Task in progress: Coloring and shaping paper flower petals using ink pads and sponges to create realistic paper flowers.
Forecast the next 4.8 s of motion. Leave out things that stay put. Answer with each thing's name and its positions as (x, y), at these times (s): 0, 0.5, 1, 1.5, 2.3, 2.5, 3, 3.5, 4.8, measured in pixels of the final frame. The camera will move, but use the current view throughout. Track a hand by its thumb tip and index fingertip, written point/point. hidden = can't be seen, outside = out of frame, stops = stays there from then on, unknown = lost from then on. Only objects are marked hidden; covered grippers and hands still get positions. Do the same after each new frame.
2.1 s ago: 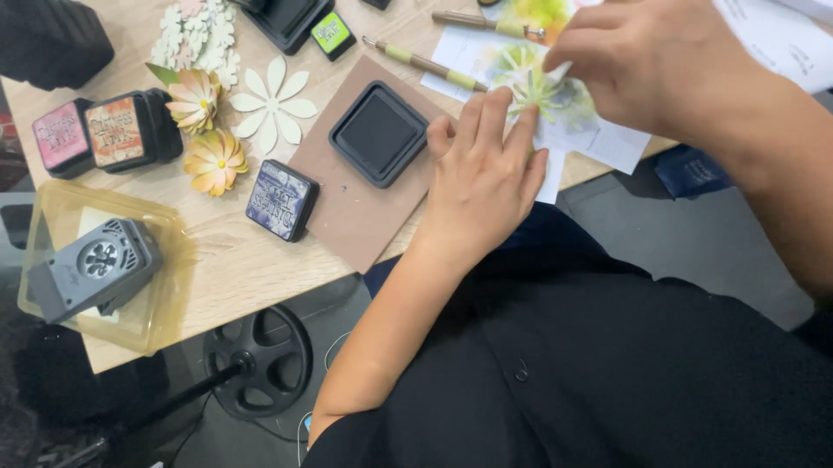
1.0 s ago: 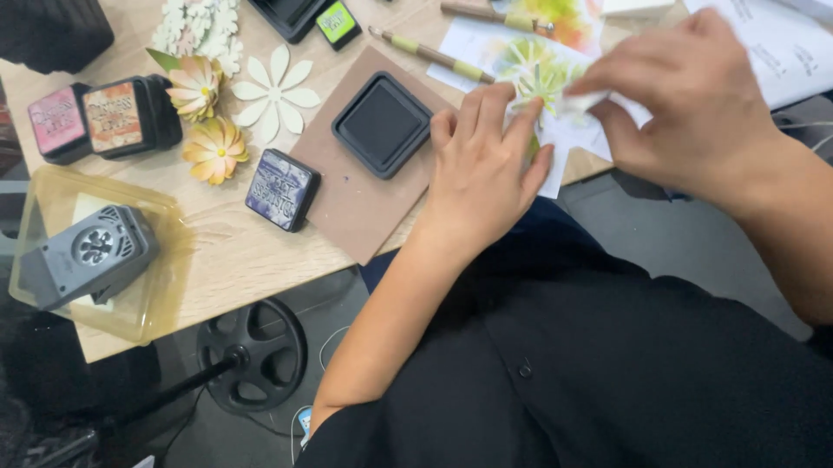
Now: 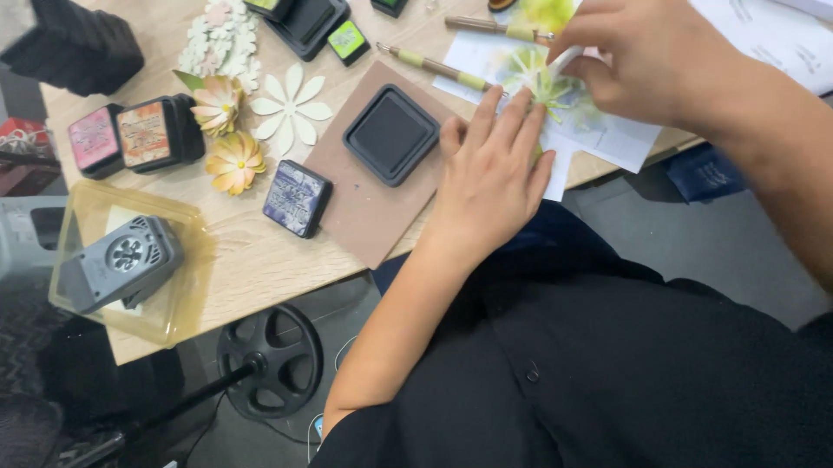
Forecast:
white wedge sponge: (565, 60) (575, 71) (595, 54) (548, 70) (403, 119) (387, 79) (569, 85) (575, 81) (561, 43)
left hand: (550, 151)/(539, 107) (550, 151)/(541, 108) (558, 149)/(537, 94) (560, 152)/(525, 107) (557, 147)/(524, 130) (562, 147)/(526, 110) (564, 147)/(526, 96) stops
right hand: (576, 57)/(563, 56) (582, 61)/(568, 59) (590, 63)/(587, 46) (570, 55)/(545, 60) (417, 116)/(409, 113) (395, 75)/(389, 73) (596, 69)/(571, 74) (590, 68)/(572, 74) (574, 37)/(551, 49)

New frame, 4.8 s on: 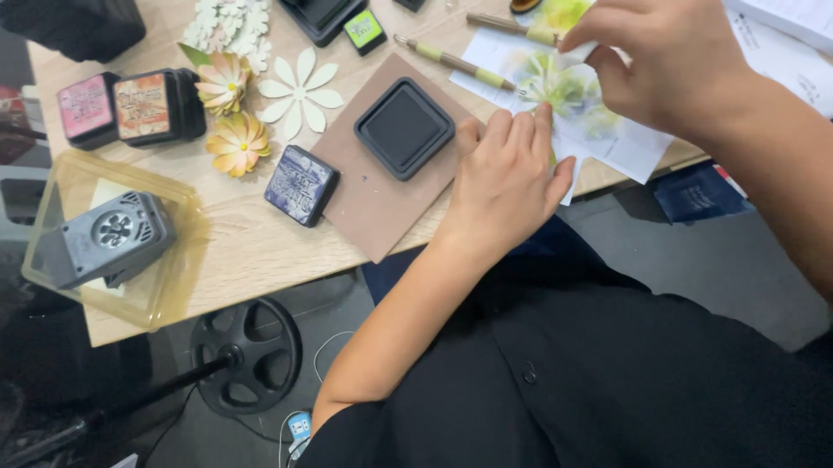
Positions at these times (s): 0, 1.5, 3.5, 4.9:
white wedge sponge: (578, 53) (666, 53) hidden (547, 82)
left hand: (573, 156)/(543, 102) (531, 101)/(540, 116) (578, 171)/(545, 119) (581, 168)/(545, 119)
right hand: (591, 50)/(568, 59) (665, 58)/(672, 26) unknown

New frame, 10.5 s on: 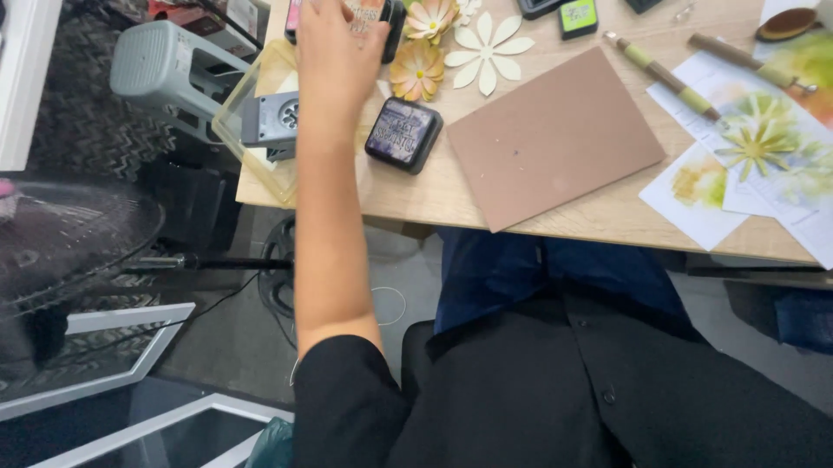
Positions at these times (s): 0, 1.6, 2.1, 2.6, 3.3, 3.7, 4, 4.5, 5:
white wedge sponge: hidden (803, 79) (661, 117) (720, 117) (795, 116) outside outside outside outside
small green thin-petaled paper flower: (755, 140) (755, 140) (768, 140) (782, 140) (785, 142) (781, 151) (787, 152) (786, 198) (737, 219)
orange-labeled ink pad lid: (364, 16) (562, 79) (537, 80) stops
black ink pad base (orange ink): (379, 29) (605, 132) stops
left hand: (382, 27)/(349, 19) (576, 97)/(571, 67) (557, 96)/(556, 56) (773, 167)/(751, 134) (770, 188)/(758, 155) (756, 175)/(756, 138) (766, 171)/(793, 141) (799, 199)/(803, 187) (751, 211)/(752, 199)

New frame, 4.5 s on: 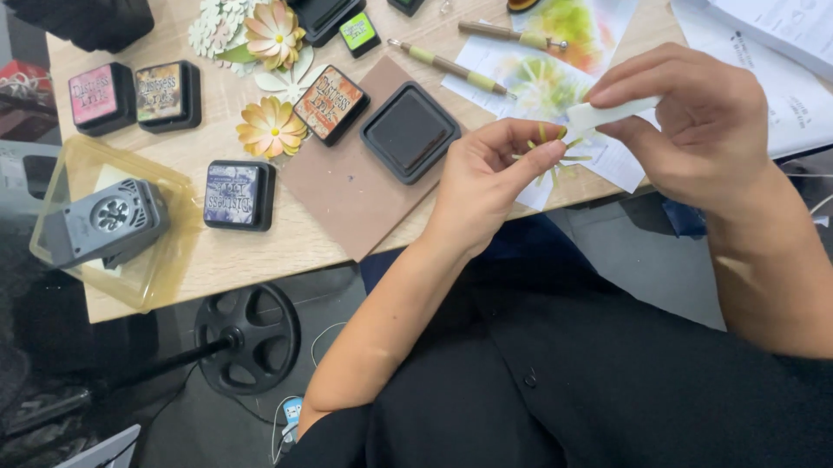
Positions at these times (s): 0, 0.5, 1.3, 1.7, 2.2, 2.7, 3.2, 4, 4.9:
white wedge sponge: (608, 114) (584, 130) (563, 45) (619, 140) (578, 175) (574, 159) (607, 151) (604, 180) (432, 106)
small green thin-petaled paper flower: (553, 148) (524, 179) (473, 221) (521, 202) (532, 206) (536, 202) (541, 201) (529, 185) (507, 206)
left hand: (560, 146)/(565, 134) (529, 169)/(530, 157) (479, 212)/(479, 199) (523, 191)/(526, 182) (536, 192)/(536, 182) (539, 192)/(541, 180) (540, 186)/(541, 178) (532, 179)/(525, 152) (510, 204)/(487, 168)
right hand: (602, 111)/(609, 98) (562, 135)/(573, 120) (559, 55)/(557, 43) (618, 123)/(619, 125) (576, 148)/(569, 158) (602, 144)/(572, 158) (598, 140)/(598, 141) (593, 163)/(591, 171) (440, 106)/(424, 113)

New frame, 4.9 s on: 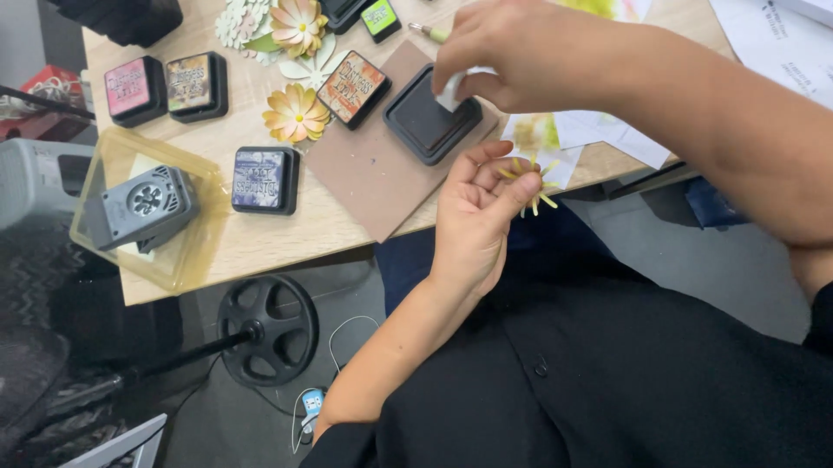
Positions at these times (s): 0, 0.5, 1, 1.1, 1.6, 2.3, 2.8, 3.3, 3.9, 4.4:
white wedge sponge: (454, 88) (591, 156) (619, 144) (599, 146) (577, 86) (589, 132) (589, 126) (578, 137) (594, 150) (476, 89)
small green thin-petaled paper flower: (530, 185) (531, 168) (540, 170) (541, 169) (542, 176) (527, 156) (533, 160) (536, 160) (527, 154) (493, 184)
left hand: (533, 182)/(509, 148) (537, 167)/(521, 125) (544, 167)/(525, 126) (546, 165)/(526, 121) (546, 169)/(527, 127) (535, 156)/(515, 112) (540, 159)/(516, 128) (541, 161)/(517, 128) (531, 156)/(502, 105) (496, 182)/(476, 165)
right hand: (462, 88)/(446, 95) (585, 155)/(589, 154) (625, 133)/(619, 136) (609, 140)/(603, 143) (573, 91)/(567, 79) (584, 132)/(595, 111) (585, 119)/(584, 124) (587, 119)/(569, 113) (601, 140)/(603, 132) (477, 90)/(465, 86)

